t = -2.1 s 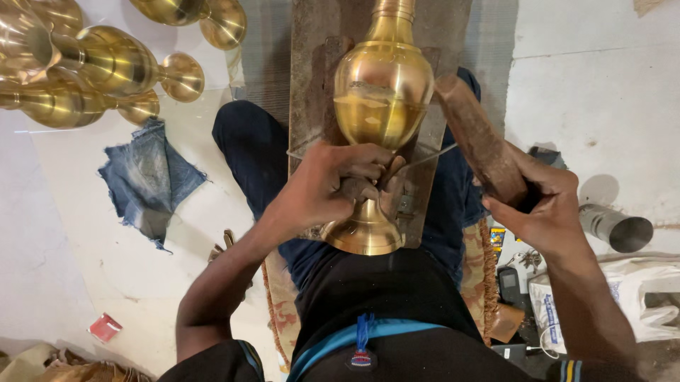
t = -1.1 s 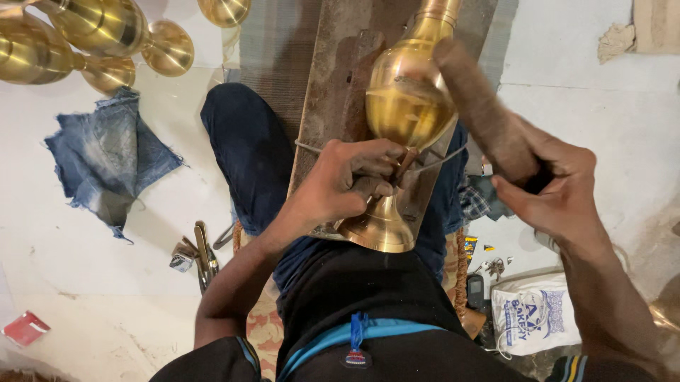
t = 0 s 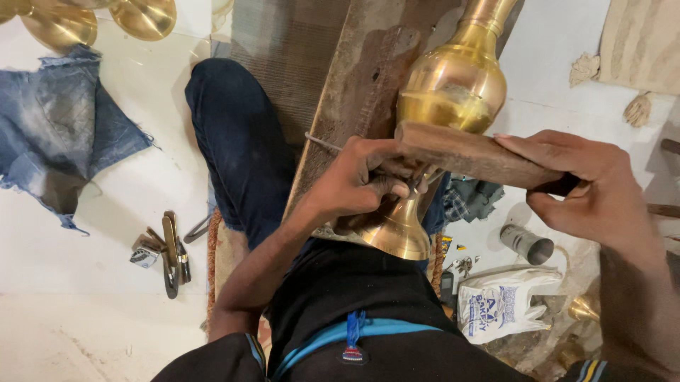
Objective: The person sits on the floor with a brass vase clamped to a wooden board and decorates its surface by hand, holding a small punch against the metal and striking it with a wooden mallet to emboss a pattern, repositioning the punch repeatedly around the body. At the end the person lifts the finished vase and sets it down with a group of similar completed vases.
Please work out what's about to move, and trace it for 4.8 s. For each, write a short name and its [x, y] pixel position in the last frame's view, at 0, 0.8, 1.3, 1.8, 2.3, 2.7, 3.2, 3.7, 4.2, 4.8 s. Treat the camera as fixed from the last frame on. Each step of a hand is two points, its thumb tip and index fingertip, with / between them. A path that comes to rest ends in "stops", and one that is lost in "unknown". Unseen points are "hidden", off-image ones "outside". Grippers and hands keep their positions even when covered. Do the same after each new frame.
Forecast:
wooden mallet stick: [489, 159] [392, 279] [442, 261] [454, 206] [480, 203] [481, 190] [486, 183] [500, 156] [485, 178] [502, 179]
small metal punch: [416, 175] [378, 168] [453, 182] [453, 186] [447, 179] [444, 177] [444, 180] [441, 176] [432, 179] [429, 180]
brass vase: [447, 106] [458, 124] [446, 104] stops
left hand: [401, 192]/[425, 155] [388, 188]/[378, 151] [440, 210]/[460, 164] [419, 207]/[461, 170] [414, 206]/[452, 167] [410, 209]/[450, 164] [400, 191]/[449, 161] [400, 203]/[440, 161] [391, 209]/[424, 166] [392, 192]/[437, 154]
right hand: [537, 188]/[518, 128] [423, 244]/[427, 236] [414, 242]/[430, 229] [447, 238]/[467, 204] [492, 239]/[495, 187] [487, 223]/[492, 172] [478, 223]/[495, 176] [494, 210]/[505, 157] [507, 217]/[500, 161] [536, 217]/[534, 151]

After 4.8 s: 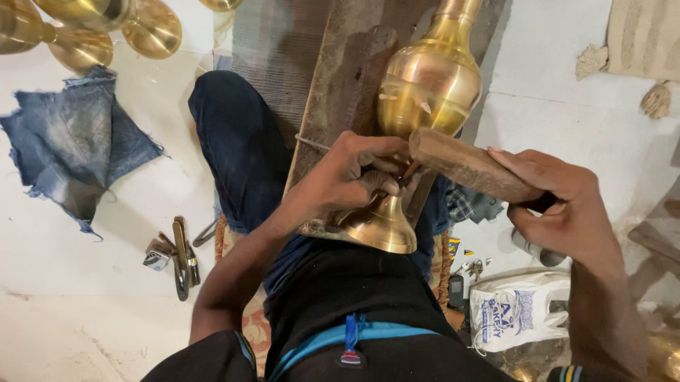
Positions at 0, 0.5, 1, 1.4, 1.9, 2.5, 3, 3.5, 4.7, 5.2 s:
wooden mallet stick: [483, 172] [452, 163] [383, 288] [439, 235] [483, 191] [472, 169] [484, 165] [474, 138] [453, 199] [461, 190]
small metal punch: [408, 173] [401, 175] [359, 155] [417, 172] [424, 180] [411, 170] [409, 168] [408, 164] [427, 177] [426, 175]
left hand: [374, 185]/[415, 148] [384, 180]/[403, 148] [372, 175]/[366, 143] [392, 202]/[420, 155] [392, 199]/[432, 163] [376, 195]/[411, 157] [380, 189]/[414, 153] [370, 190]/[407, 149] [411, 203]/[427, 162] [396, 200]/[432, 160]
right hand: [519, 209]/[513, 142] [484, 215]/[462, 145] [398, 250]/[413, 235] [413, 239]/[424, 232] [470, 228]/[486, 182] [480, 216]/[468, 160] [488, 200]/[496, 145] [497, 190]/[473, 129] [439, 226]/[457, 191] [465, 220]/[467, 165]

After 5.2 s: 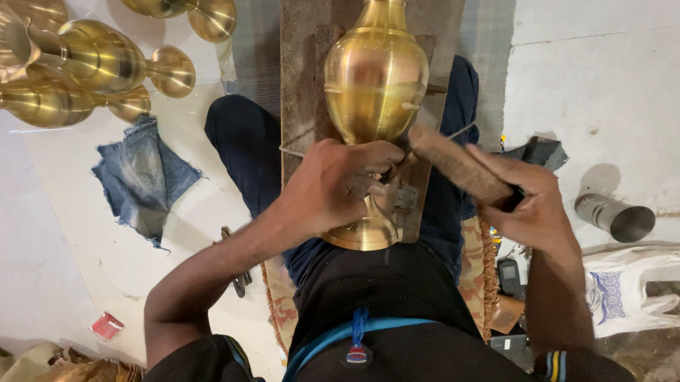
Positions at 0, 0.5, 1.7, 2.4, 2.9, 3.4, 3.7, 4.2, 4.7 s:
wooden mallet stick: [467, 172] [462, 154] [491, 119] [478, 228] [446, 175] [439, 171] [454, 173] [433, 137] [467, 153]
small metal punch: [398, 168] [383, 168] [378, 164] [310, 147] [403, 153] [386, 149] [347, 127] [329, 140] [398, 155]
left hand: [371, 199]/[401, 151] [380, 205]/[388, 155] [351, 208]/[376, 153] [322, 162]/[310, 132] [367, 153]/[414, 129] [376, 154]/[396, 126] [354, 140]/[358, 107] [332, 164]/[326, 125] [360, 169]/[401, 132]
right hand: [479, 206]/[470, 142] [488, 187]/[476, 137] [480, 168]/[468, 124] [412, 220]/[418, 208] [433, 223]/[442, 201] [438, 218]/[457, 187] [417, 224]/[420, 204] [386, 205]/[388, 197] [420, 210]/[423, 193]

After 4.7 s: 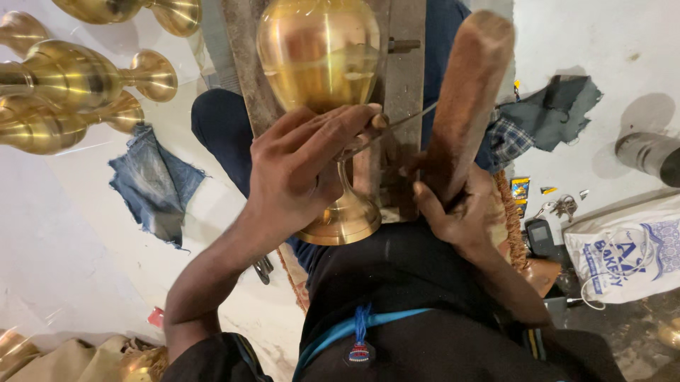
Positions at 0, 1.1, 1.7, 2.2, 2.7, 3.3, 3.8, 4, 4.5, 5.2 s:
wooden mallet stick: [464, 111] [440, 111] [431, 118] [476, 107] [420, 87] [462, 51] [457, 34] [415, 22] [381, 61] [345, 14]
small metal punch: [367, 132] [383, 116] [363, 122] [370, 126] [344, 116] [349, 104] [352, 104] [355, 102] [340, 109] [356, 99]
left hand: [329, 153]/[362, 104] [342, 155]/[376, 102] [330, 164]/[354, 105] [325, 143]/[369, 107] [328, 153]/[347, 94] [341, 148]/[338, 82] [349, 147]/[338, 87] [346, 147]/[339, 87] [346, 137]/[328, 86] [341, 139]/[313, 88]
right hand: [418, 185]/[418, 167] [471, 178]/[478, 104] [481, 185]/[480, 114] [486, 177]/[501, 117] [485, 144]/[472, 61] [493, 140]/[503, 54] [512, 124]/[477, 40] [494, 106]/[435, 3] [500, 116]/[407, 15] [448, 87]/outside

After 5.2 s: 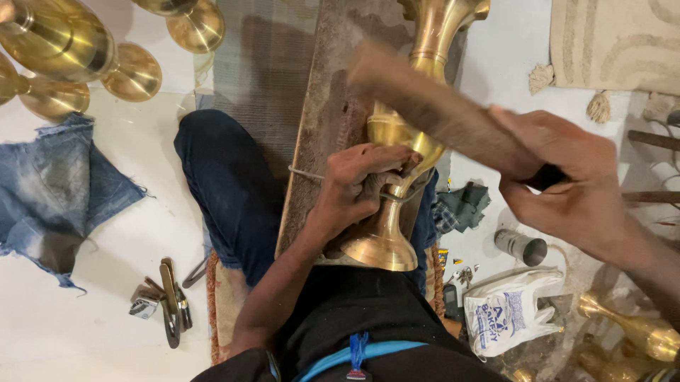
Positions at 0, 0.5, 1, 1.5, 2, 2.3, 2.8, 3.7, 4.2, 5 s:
wooden mallet stick: [457, 119] [430, 135] [406, 152] [355, 289] [435, 223] [434, 195] [455, 176] [468, 166] [494, 126] [484, 115]
small metal punch: [407, 167] [400, 167] [354, 164] [341, 179] [425, 170] [426, 176] [424, 173] [417, 169] [407, 163] [406, 160]
left hand: [375, 192]/[382, 150] [384, 193]/[397, 149] [361, 163]/[363, 147] [355, 194]/[337, 160] [394, 186]/[436, 156] [383, 193]/[438, 162] [379, 196]/[432, 164] [380, 198]/[426, 156] [393, 190]/[416, 147] [375, 170]/[408, 143]
right hand: [504, 176]/[479, 113] [506, 163]/[455, 103] [451, 199]/[421, 135] [388, 272]/[406, 249] [404, 248]/[412, 234] [435, 240]/[453, 205] [471, 221]/[483, 181] [476, 217]/[493, 165] [504, 197]/[512, 132] [512, 181]/[514, 115]

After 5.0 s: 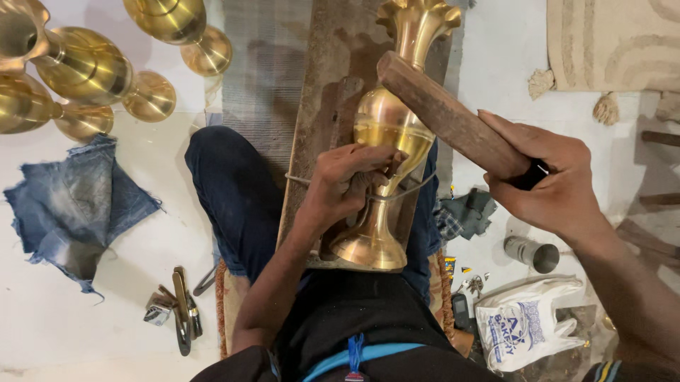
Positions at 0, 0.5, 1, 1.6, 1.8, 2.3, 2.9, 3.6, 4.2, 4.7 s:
wooden mallet stick: [459, 120] [439, 127] [400, 103] [356, 288] [386, 294] [439, 205] [490, 159] [463, 146] [454, 150] [441, 123]
small metal punch: [391, 166] [390, 163] [391, 162] [322, 187] [365, 175] [409, 169] [405, 169] [385, 158] [383, 172] [378, 157]
left hand: [364, 176]/[391, 149] [370, 181]/[381, 155] [368, 188]/[377, 159] [339, 199]/[319, 168] [374, 196]/[370, 158] [371, 185]/[421, 153] [369, 193]/[410, 155] [372, 170]/[389, 146] [377, 177]/[393, 147] [372, 168]/[381, 146]
right hand: [491, 180]/[485, 118] [504, 162]/[464, 108] [464, 157]/[416, 94] [390, 276]/[395, 250] [381, 260]/[397, 239] [419, 237]/[424, 223] [486, 210]/[508, 162] [478, 200]/[484, 142] [499, 179]/[465, 129] [493, 173]/[466, 103]

